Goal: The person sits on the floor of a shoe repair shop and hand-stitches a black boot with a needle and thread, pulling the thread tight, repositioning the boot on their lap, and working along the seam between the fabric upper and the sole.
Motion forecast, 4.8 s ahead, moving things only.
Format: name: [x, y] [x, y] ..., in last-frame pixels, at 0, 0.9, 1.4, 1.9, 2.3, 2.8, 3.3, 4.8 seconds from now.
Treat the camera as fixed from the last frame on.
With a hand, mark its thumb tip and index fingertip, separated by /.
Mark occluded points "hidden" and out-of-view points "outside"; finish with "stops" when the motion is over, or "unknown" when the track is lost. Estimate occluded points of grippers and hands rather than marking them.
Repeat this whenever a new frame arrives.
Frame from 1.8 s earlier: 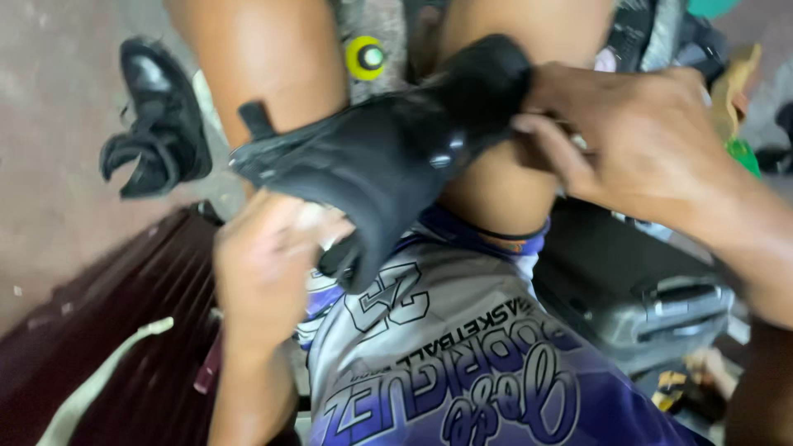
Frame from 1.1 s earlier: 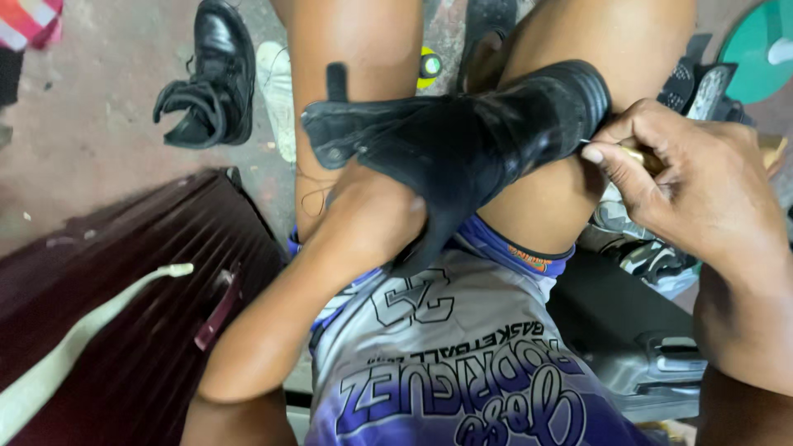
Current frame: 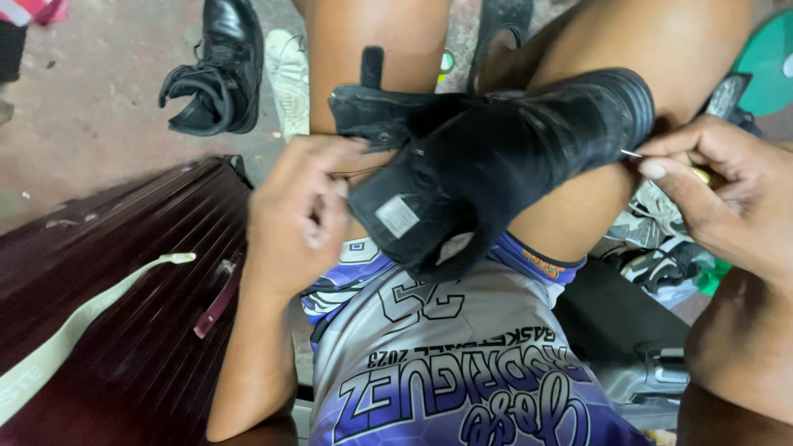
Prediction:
black boot: [489, 155] [494, 159] [496, 151] [466, 151] [458, 148] [465, 155] [438, 151] [440, 140]
brass-handled stitching awl: [675, 165] [684, 163] [681, 161] [661, 170] [660, 163] [659, 174] [631, 160] hidden
black sewing thread: [353, 171] [305, 179] [313, 172] [317, 169] [319, 167] hidden hidden hidden
left hand: [338, 179]/[351, 153] [433, 320]/[440, 315] [512, 343]/[535, 340] [428, 199]/[438, 180] [438, 193]/[439, 188] [364, 197]/[380, 203] [438, 164]/[433, 163] [437, 131]/[444, 120]
right hand: [650, 164]/[648, 158] [650, 161]/[653, 151] [644, 159]/[638, 155] [637, 168]/[633, 156] [633, 166]/[636, 152] [631, 168]/[630, 155] [650, 180]/[640, 151] [602, 158]/[635, 146]

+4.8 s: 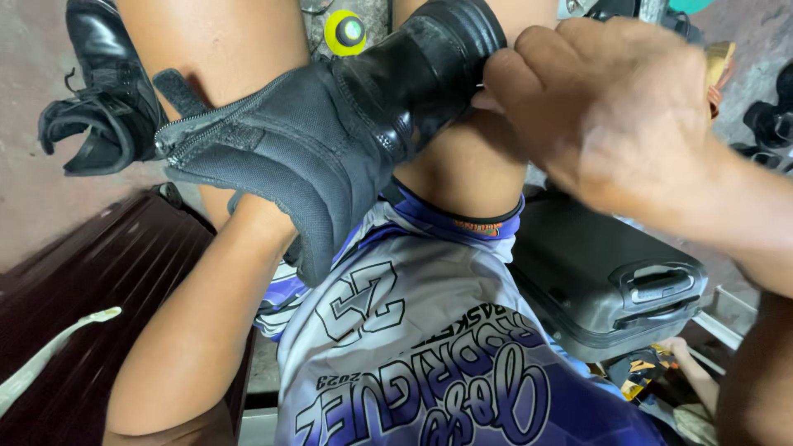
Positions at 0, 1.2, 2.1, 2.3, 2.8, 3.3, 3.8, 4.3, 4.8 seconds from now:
black boot: [328, 130] [338, 118] [330, 127] [275, 129] [284, 133] [250, 147] [232, 128] [316, 129] [303, 124]
brass-handled stitching awl: hidden [640, 90] [523, 155] [596, 74] hidden hidden hidden [506, 99] [494, 81]
black sewing thread: hidden [532, 66] [496, 148] [467, 92] [493, 109] [517, 125] [508, 96] [497, 93] [195, 221]
left hand: [336, 118]/[341, 104] [541, 107]/[543, 61] [511, 103]/[544, 50] [460, 93]/[496, 12] [507, 137]/outside [471, 132]/outside [379, 197]/[380, 153] [332, 186]/[327, 166] [126, 248]/[116, 260]
right hand: [490, 111]/[518, 90] [576, 99]/[647, 83] [526, 185]/[519, 161] [561, 110]/[550, 83] [542, 64]/[535, 37] [665, 29]/[661, 12] [587, 107]/[577, 62] [425, 134]/[478, 57] [410, 111]/[466, 36]

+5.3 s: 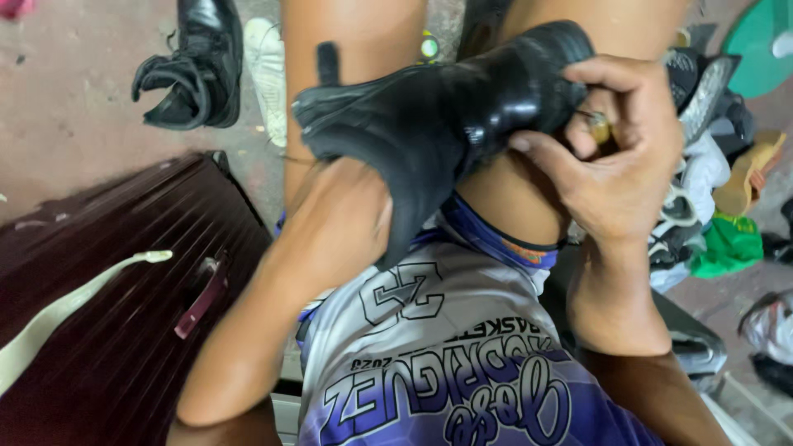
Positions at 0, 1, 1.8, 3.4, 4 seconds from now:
black boot: [434, 124] [422, 134] [427, 126] [446, 45] [461, 51]
brass-handled stitching awl: [597, 125] [676, 154] hidden hidden [598, 175]
black sewing thread: [292, 157] [564, 140] hidden hidden [621, 129]
left hand: [382, 191]/[401, 153] [423, 178]/[436, 150] [433, 149]/[443, 117] [523, 109]/[517, 67] [502, 108]/[491, 79]
right hand: [512, 137]/[579, 80] [621, 143]/[631, 147] [510, 63]/[522, 78] [755, 117]/[734, 117] [579, 162]/[576, 135]

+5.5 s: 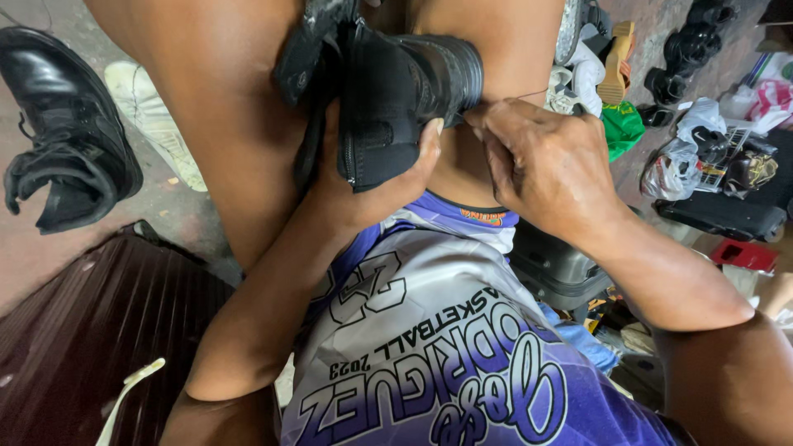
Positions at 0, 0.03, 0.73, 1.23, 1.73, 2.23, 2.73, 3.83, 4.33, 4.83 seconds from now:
black boot: [384, 93] [383, 95] [433, 117] [424, 94] [388, 142] [352, 148] [342, 143] [346, 146] [345, 152] [340, 164]
brass-handled stitching awl: hidden hidden hidden hidden [549, 116] hidden hidden hidden [517, 112] hidden
black sewing thread: [527, 95] [527, 95] [209, 219] hidden hidden hidden hidden hidden hidden [493, 100]
left hand: [433, 134]/[418, 120] [434, 133]/[419, 119] [111, 281]/[144, 295] [355, 258]/[372, 215] [355, 246]/[334, 246] [349, 155]/[355, 122] [357, 110]/[370, 85] [362, 121]/[381, 104] [368, 139]/[388, 125] [329, 225]/[348, 210]
right hand: [485, 135]/[479, 122] [480, 132]/[477, 121] [565, 77]/[578, 70] [548, 88]/[557, 81] [520, 112]/[525, 108] [490, 114]/[491, 102] [490, 121]/[507, 104] [518, 146]/[510, 121] [489, 138]/[557, 115] [592, 96]/[677, 82]

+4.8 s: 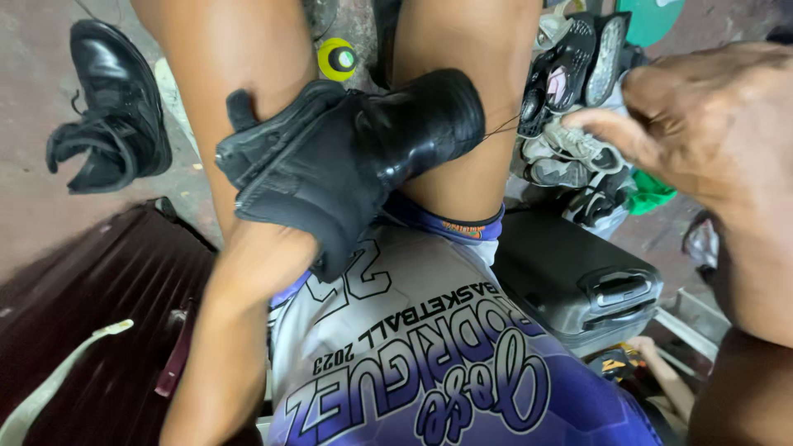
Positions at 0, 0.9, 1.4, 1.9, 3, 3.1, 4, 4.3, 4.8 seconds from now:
black boot: [347, 155] [372, 133] [376, 132] [388, 113] [363, 120] [361, 125] [345, 148] [342, 144] [342, 154]
black sewing thread: [506, 124] [499, 159] [497, 159] hidden [497, 174] [504, 124] hidden hidden [519, 114]
left hand: [329, 204]/[347, 195] [485, 156]/[491, 146] [509, 193]/[514, 137] [482, 132]/[495, 106] [495, 194]/[493, 34] [486, 196]/[472, 46] [231, 222]/[247, 220] [312, 216]/[315, 203] [290, 230]/[291, 223]
right hand: [580, 127]/[662, 123] [489, 215]/[522, 172] [495, 170]/[528, 153] [496, 206]/[506, 156] unknown

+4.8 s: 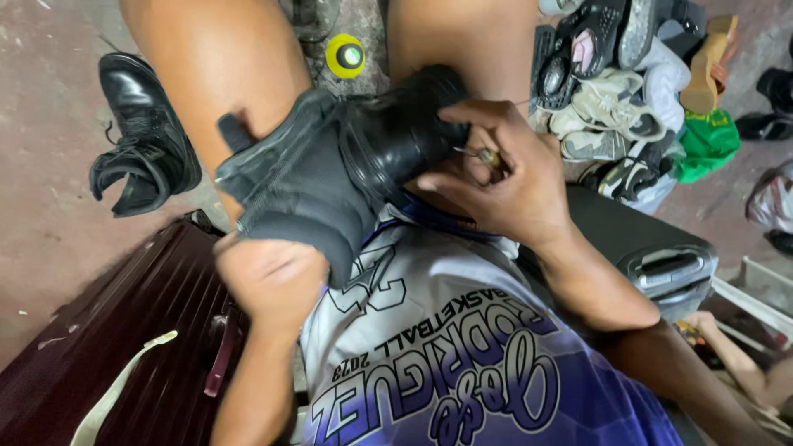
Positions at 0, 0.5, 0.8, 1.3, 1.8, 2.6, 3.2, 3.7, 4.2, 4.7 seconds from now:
black boot: [341, 167] [345, 157] [339, 157] [332, 162] [323, 172] [321, 187] [319, 175] [334, 165] [324, 121] [318, 126]
brass-handled stitching awl: [486, 156] [472, 138] [470, 141] [508, 167] [507, 164] [364, 129] [477, 64] [574, 125] [504, 181] [495, 181]
black sewing thread: [527, 102] [251, 228] [229, 220] hidden hidden hidden hidden [494, 114] [499, 111] [499, 111]
left hand: [302, 243]/[302, 236] [181, 274]/[175, 253] [310, 250]/[322, 219] [331, 225]/[333, 205] [326, 227]/[324, 205] [352, 243]/[348, 220] [334, 237]/[332, 210] [397, 193]/[374, 160] [401, 147]/[378, 126] [399, 152]/[385, 129]
right hand: [425, 179]/[453, 114] [418, 160]/[448, 104] [418, 162]/[447, 112] [457, 200]/[487, 86] [470, 174]/[483, 156] [352, 122]/[390, 125] [452, 79]/[459, 117] [613, 92]/[564, 86] [484, 170]/[476, 149] [485, 171]/[465, 139]

